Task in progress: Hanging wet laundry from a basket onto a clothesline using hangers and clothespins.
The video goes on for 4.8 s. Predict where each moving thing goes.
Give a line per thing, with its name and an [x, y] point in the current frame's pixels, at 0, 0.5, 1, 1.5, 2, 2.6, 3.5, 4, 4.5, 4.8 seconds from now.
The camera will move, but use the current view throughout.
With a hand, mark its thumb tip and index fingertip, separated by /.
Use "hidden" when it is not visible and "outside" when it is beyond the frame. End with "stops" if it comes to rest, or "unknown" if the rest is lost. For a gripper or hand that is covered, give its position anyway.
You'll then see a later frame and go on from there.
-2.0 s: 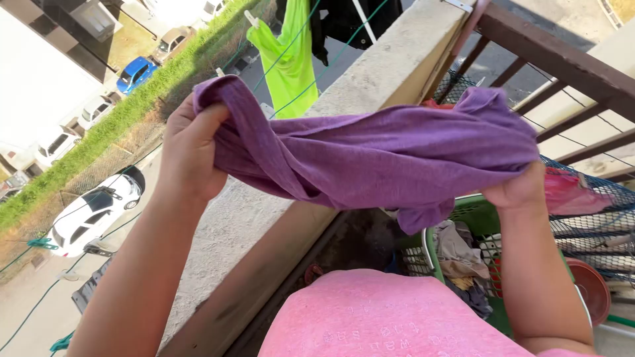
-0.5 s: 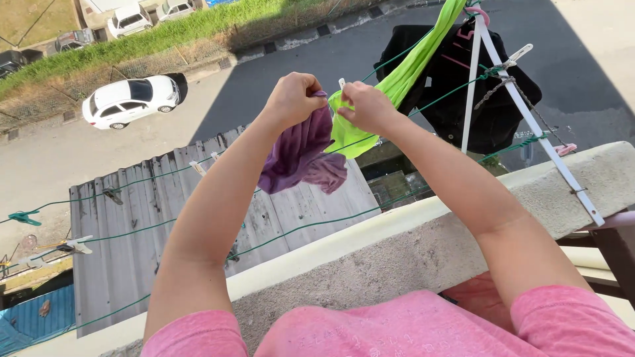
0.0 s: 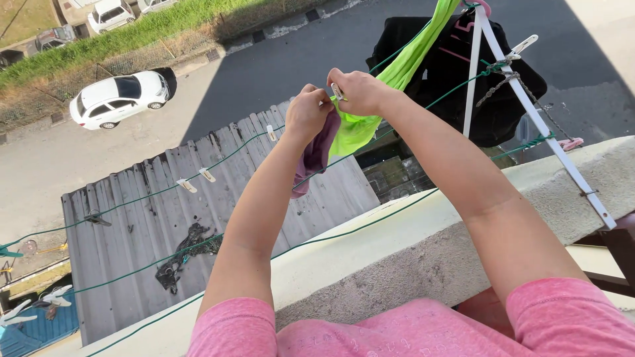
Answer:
purple garment: [317, 151] [325, 146] [322, 157] [290, 161] [271, 167] [286, 169] [283, 162] [289, 149] [289, 149] hidden
white clothespin: [337, 92] [341, 92] [328, 105] [325, 107] [322, 108] [322, 108] [322, 108] [322, 108] hidden hidden
white clothespin: [271, 133] [271, 133] [271, 133] [271, 133] [275, 147] [263, 144] [229, 163] [229, 163] [229, 163] hidden
left hand: [331, 106]/[328, 102] [330, 107]/[326, 106] [323, 112]/[319, 111] [253, 160]/[253, 155] [221, 162]/[222, 154] [232, 166]/[233, 163] [232, 177]/[225, 159] [338, 335]/[355, 286] outside outside
right hand: [338, 101]/[331, 81] [341, 97]/[346, 87] [327, 113]/[332, 101] [303, 131]/[297, 114] [287, 146]/[275, 131] [265, 144]/[270, 136] [318, 204]/[311, 182] outside outside outside

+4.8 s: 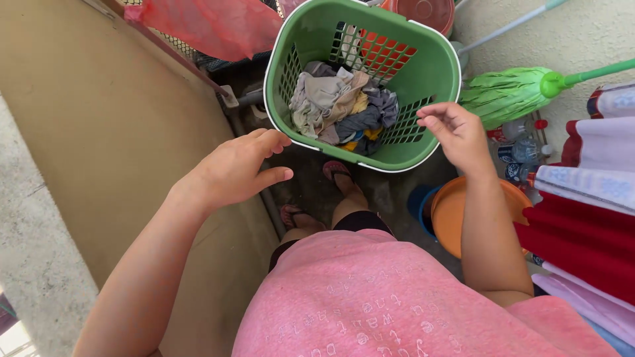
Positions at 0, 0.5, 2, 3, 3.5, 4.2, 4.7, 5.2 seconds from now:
grey-blue garment: [361, 121] [361, 123] [361, 120] [414, 64] [376, 101] [401, 74] [459, 101] [390, 58]
left hand: [289, 175]/[284, 143] [345, 134]/[334, 118] [317, 165]/[305, 156] [218, 106]/[206, 104] [153, 105]/[140, 111] [401, 33]/outside [446, 28]/outside [200, 72]/[193, 61]
right hand: [427, 119]/[424, 112] [358, 134]/[360, 127] [358, 117]/[365, 108] outside outside [446, 34]/[438, 28] [465, 5]/[475, 0] outside

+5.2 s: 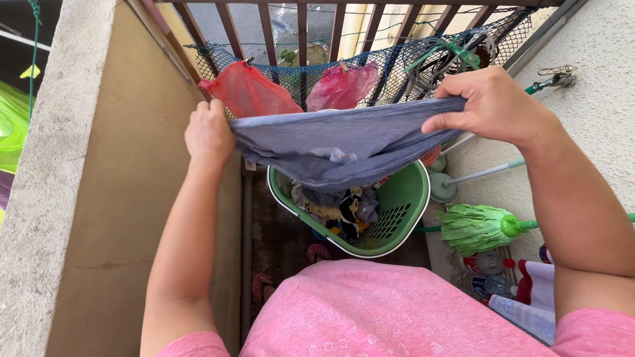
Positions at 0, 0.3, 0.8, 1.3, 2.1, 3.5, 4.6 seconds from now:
grey-blue garment: [337, 144] [348, 129] [302, 121] [286, 130] [251, 165] outside [21, 296]
left hand: [218, 120]/[216, 112] [188, 111]/[190, 108] [67, 62]/[87, 54] [23, 122]/[29, 120] [242, 87]/[247, 92] outside outside
right hand: [430, 122]/[442, 105] [533, 50]/[522, 38] [515, 74]/[489, 91] [502, 47]/[473, 50] [332, 172]/[286, 116] outside outside

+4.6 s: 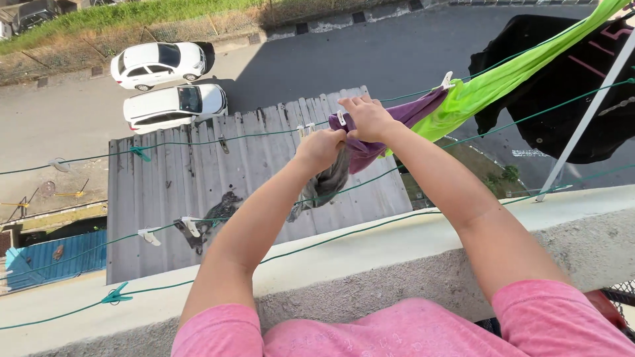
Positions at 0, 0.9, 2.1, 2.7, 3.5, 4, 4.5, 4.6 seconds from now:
grey-blue garment: [325, 178] [329, 166] [257, 176] [220, 200] [256, 175] [247, 184] [269, 174] [269, 174]
white clothespin: [341, 118] [341, 123] [322, 124] stops
dark grey clothespin: [223, 145] [223, 145] [223, 145] [212, 160] [214, 162] [204, 163] [168, 166] [168, 166]
left hand: [340, 143]/[341, 143] [328, 135]/[326, 133] [226, 177]/[222, 178] [185, 194]/[181, 197] [228, 161]/[219, 161] [216, 167]/[212, 155] [194, 213]/[192, 181] [208, 234]/[210, 198]
right hand: [350, 134]/[342, 101] [344, 126]/[346, 119] [296, 150]/[281, 127] [231, 169]/[218, 143] [236, 162]/[241, 155] [223, 181]/[215, 149] [307, 245]/[303, 210] [341, 275]/[342, 244]

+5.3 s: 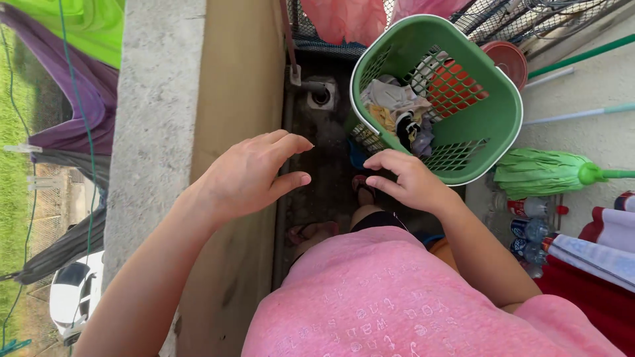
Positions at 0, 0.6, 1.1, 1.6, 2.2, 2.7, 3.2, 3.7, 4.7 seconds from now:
white and pink plaid garment: [397, 97] [397, 97] [397, 97] [386, 91] [405, 140] [400, 131] [404, 127] [434, 89] [452, 18]
left hand: [307, 177]/[306, 147] [412, 137]/[405, 125] [397, 110]/[391, 101] [353, 116]/[348, 111] [361, 116]/[357, 111] [352, 123]/[348, 119] [357, 123]/[353, 119] [396, 117]/[392, 110] outside
right hand: [370, 179]/[369, 164] [456, 140]/[454, 136] [426, 112]/[427, 110] [382, 112]/[379, 86] [426, 174]/[424, 172] [377, 99]/[382, 80] [403, 127]/[399, 127] [460, 83]/[458, 78] [546, 4]/outside

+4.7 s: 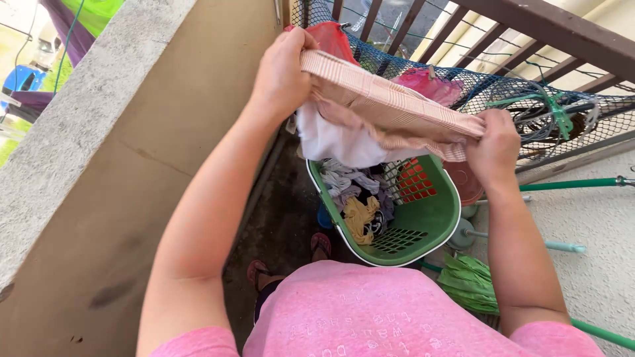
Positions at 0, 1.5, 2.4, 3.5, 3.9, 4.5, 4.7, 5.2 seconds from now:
white and pink plaid garment: [377, 114] outside outside outside outside outside outside outside
left hand: [302, 59]/[310, 41] outside outside [85, 50]/[78, 35] [95, 20]/[91, 18] [86, 31]/[80, 28] [98, 45]/[82, 45] [109, 35]/[109, 37]
right hand: [470, 131]/[477, 119] outside [111, 0]/outside outside outside outside outside outside

